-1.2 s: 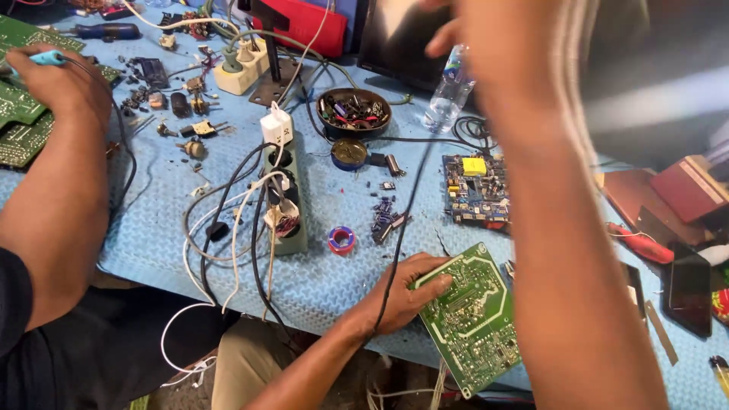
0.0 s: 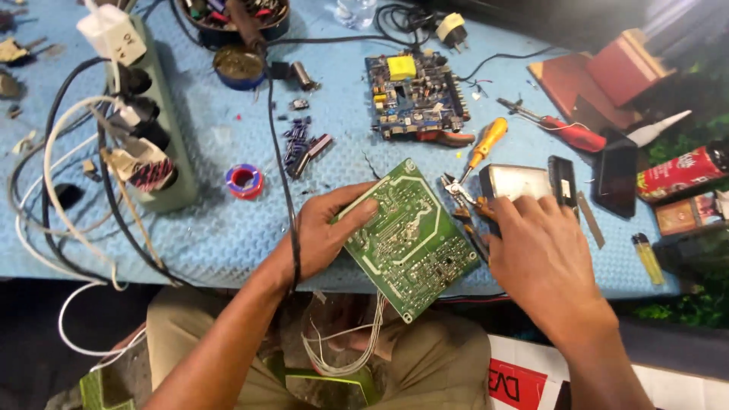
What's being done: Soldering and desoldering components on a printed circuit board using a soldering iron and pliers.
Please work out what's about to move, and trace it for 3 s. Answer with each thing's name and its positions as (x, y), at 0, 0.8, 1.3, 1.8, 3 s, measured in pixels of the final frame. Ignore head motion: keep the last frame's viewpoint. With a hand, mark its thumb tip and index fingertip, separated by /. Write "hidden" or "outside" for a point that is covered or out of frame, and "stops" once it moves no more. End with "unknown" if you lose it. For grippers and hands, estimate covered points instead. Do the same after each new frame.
pliers with orange and black handles: (467, 205) (561, 275) (486, 302) (453, 241) (453, 242)
right hand: (483, 235)/(493, 211) (619, 259)/(540, 239) (457, 332)/(457, 279) (453, 260)/(478, 268) (439, 257)/(455, 255)

